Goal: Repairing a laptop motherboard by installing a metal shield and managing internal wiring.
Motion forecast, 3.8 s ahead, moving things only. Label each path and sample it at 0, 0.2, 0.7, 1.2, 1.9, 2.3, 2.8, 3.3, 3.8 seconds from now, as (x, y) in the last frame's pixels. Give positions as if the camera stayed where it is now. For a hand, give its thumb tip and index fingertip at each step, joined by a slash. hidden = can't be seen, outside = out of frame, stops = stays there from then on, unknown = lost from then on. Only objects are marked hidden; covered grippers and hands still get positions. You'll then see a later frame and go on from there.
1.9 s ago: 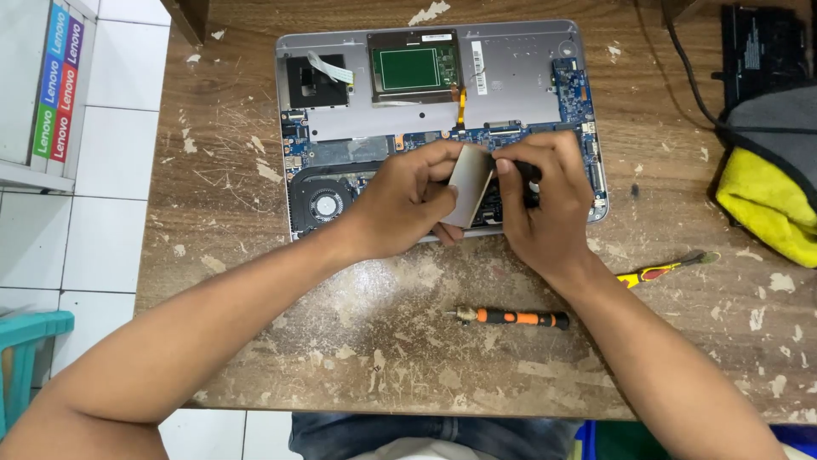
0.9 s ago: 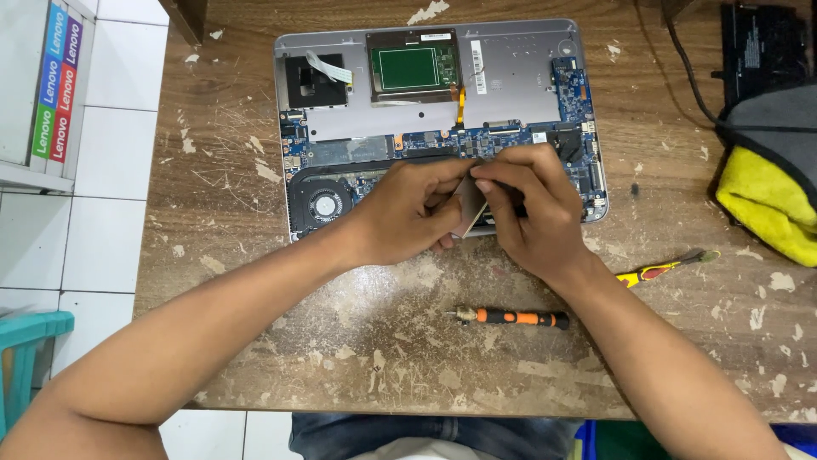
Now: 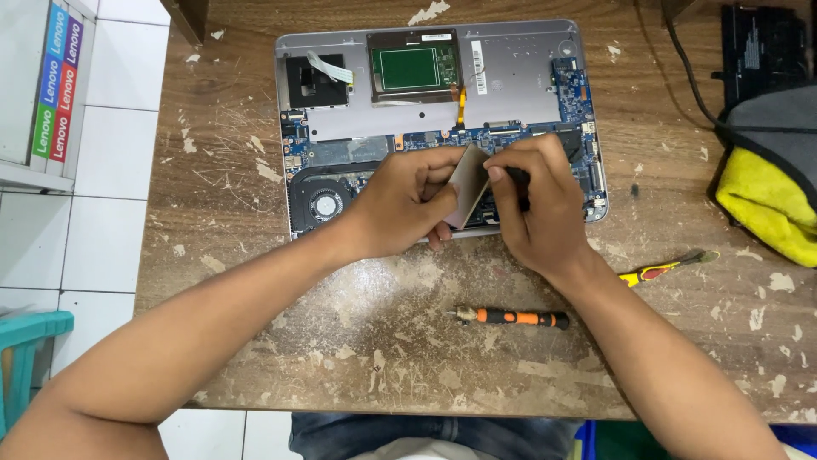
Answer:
rectangular metal shield: (467, 187) (466, 190) (469, 190) (473, 196) (470, 195) (469, 202) (465, 202) (458, 195) (459, 205)
left hand: (447, 194)/(475, 157) (453, 199)/(478, 163) (450, 200)/(478, 162) (455, 207)/(480, 171) (455, 204)/(479, 168) (454, 209)/(483, 179) (448, 198)/(473, 174) (448, 182)/(474, 171) (444, 194)/(475, 199)
right hand: (499, 163)/(484, 163) (477, 177)/(464, 178) (498, 164)/(485, 164) (503, 160)/(488, 159) (503, 159)/(488, 161) (496, 165)/(482, 164) (499, 170)/(487, 173) (497, 174)/(485, 175) (486, 179)/(472, 175)

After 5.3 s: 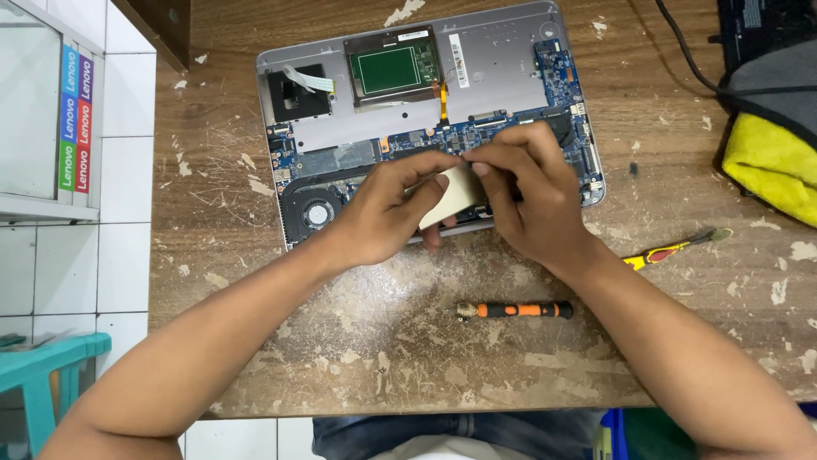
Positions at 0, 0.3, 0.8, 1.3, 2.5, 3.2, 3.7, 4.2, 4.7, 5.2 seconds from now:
rectangular metal shield: (451, 193) (445, 200) (449, 192) (452, 192) (450, 191) (455, 195) (461, 190) (467, 193) stops
left hand: (435, 181)/(468, 177) (439, 180)/(473, 173) (435, 181)/(469, 170) (436, 181)/(470, 172) (447, 216)/(472, 173) (455, 219)/(477, 167) (457, 232)/(477, 161) (467, 250)/(485, 164) (466, 259)/(473, 155) (470, 253)/(472, 155)
right hand: (485, 155)/(466, 154) (467, 175)/(453, 174) (480, 161)/(464, 160) (484, 157)/(468, 154) (484, 151)/(469, 148) (479, 154)/(466, 148) (489, 150)/(474, 145) (500, 147)/(484, 145) (494, 150)/(482, 147) (472, 169)/(466, 163)

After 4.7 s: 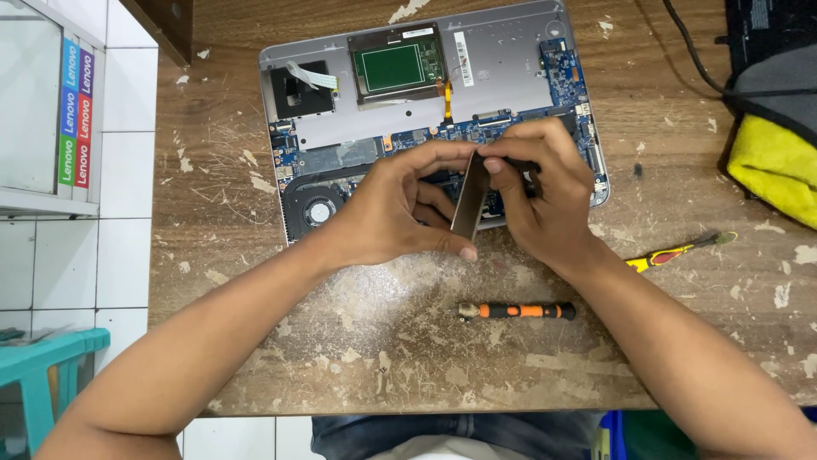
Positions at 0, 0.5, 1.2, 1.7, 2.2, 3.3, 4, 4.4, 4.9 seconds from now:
rectangular metal shield: (470, 195) (468, 199) (469, 203) (471, 201) (472, 199) (466, 178) (460, 166) (459, 167) (472, 204)
left hand: (468, 260)/(476, 154) (472, 254)/(476, 154) (473, 254)/(479, 154) (471, 256)/(472, 159) (473, 258)/(472, 164) (478, 243)/(471, 136) (480, 227)/(458, 119) (477, 225)/(456, 121) (478, 257)/(476, 156)
right hand: (499, 150)/(486, 147) (476, 169)/(470, 163) (475, 166)/(471, 162) (481, 157)/(472, 155) (483, 155)/(475, 152) (495, 144)/(480, 144) (481, 182)/(472, 185) (483, 196)/(473, 197) (481, 168)/(474, 161)

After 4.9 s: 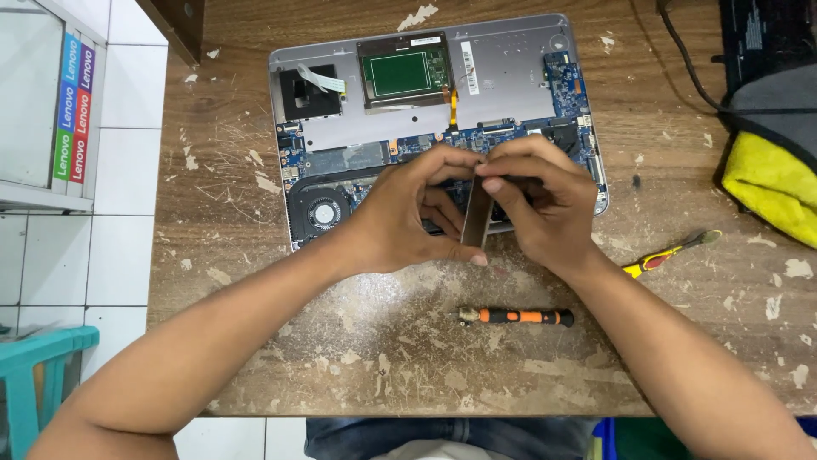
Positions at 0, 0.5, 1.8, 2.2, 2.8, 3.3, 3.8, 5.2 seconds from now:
rectangular metal shield: (476, 210) (478, 197) (476, 202) (475, 196) (475, 184) (469, 180) (467, 176) (479, 203)
left hand: (481, 262)/(481, 164) (481, 255)/(482, 155) (481, 257)/(478, 157) (484, 252)/(480, 152) (482, 250)/(473, 146) (480, 241)/(468, 139) (480, 234)/(468, 141) (483, 260)/(481, 159)
right hand: (486, 175)/(479, 168) (499, 148)/(488, 144) (485, 182)/(477, 179) (473, 196)/(468, 190) (472, 207)/(461, 205) (476, 204)/(464, 208) (483, 190)/(467, 192) (494, 153)/(488, 150)

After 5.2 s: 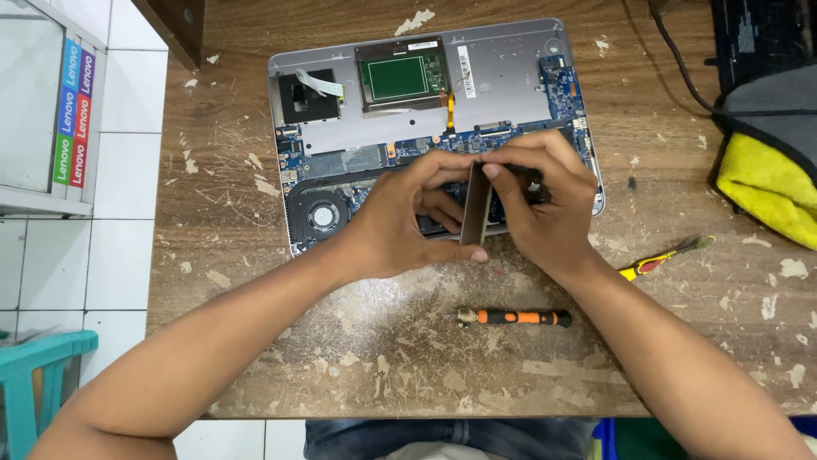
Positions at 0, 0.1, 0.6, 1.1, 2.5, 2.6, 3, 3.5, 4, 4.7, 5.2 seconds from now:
rectangular metal shield: (475, 204) (472, 194) (459, 172) (473, 199) (469, 189) (464, 177) (471, 195) (464, 182) (467, 186) (461, 181) (475, 200)
left hand: (479, 260)/(476, 161) (479, 254)/(474, 154) (477, 228)/(449, 133) (478, 252)/(466, 154) (477, 243)/(462, 148) (476, 232)/(457, 139) (474, 252)/(465, 152) (474, 235)/(458, 145) (475, 238)/(459, 152) (475, 234)/(457, 147) (473, 253)/(472, 159)
right hand: (489, 155)/(483, 152) (496, 150)/(486, 149) (481, 185)/(464, 188) (467, 200)/(462, 197) (491, 166)/(474, 166) (492, 169)/(473, 170) (477, 177)/(467, 178) (481, 167)/(470, 166) (478, 168)/(467, 166) (473, 196)/(467, 193) (484, 158)/(478, 160)

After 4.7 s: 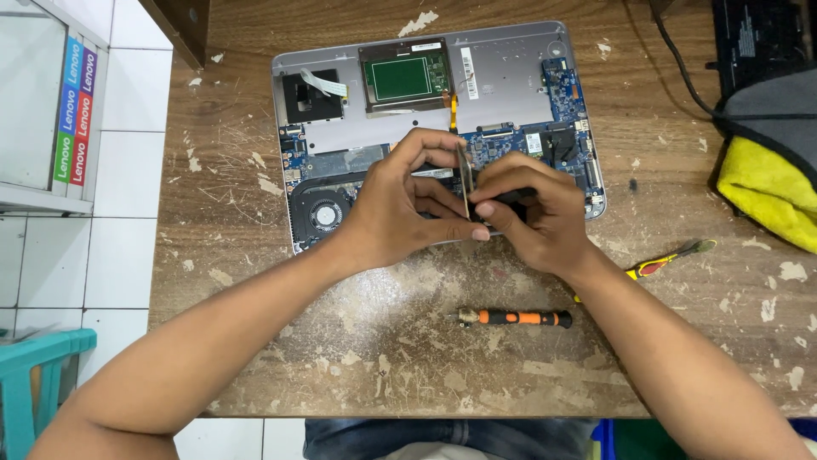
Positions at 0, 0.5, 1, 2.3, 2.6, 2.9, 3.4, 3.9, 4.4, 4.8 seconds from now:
rectangular metal shield: (465, 181) (478, 201) (466, 198) (445, 169) (440, 168) (441, 168) (442, 168) (458, 188) (449, 196) (450, 193)
left hand: (477, 235)/(460, 148) (476, 253)/(475, 160) (458, 219)/(479, 147) (445, 182)/(434, 133) (444, 178)/(429, 131) (445, 180)/(430, 135) (446, 178)/(435, 131) (459, 200)/(475, 149) (452, 197)/(474, 164) (450, 201)/(477, 173)
right hand: (476, 197)/(470, 194) (488, 159)/(481, 161) (482, 160)/(474, 158) (467, 189)/(457, 189) (464, 193)/(451, 194) (461, 198)/(453, 197) (465, 188)/(461, 182) (491, 158)/(484, 157) (465, 189)/(455, 181) (482, 171)/(474, 167)

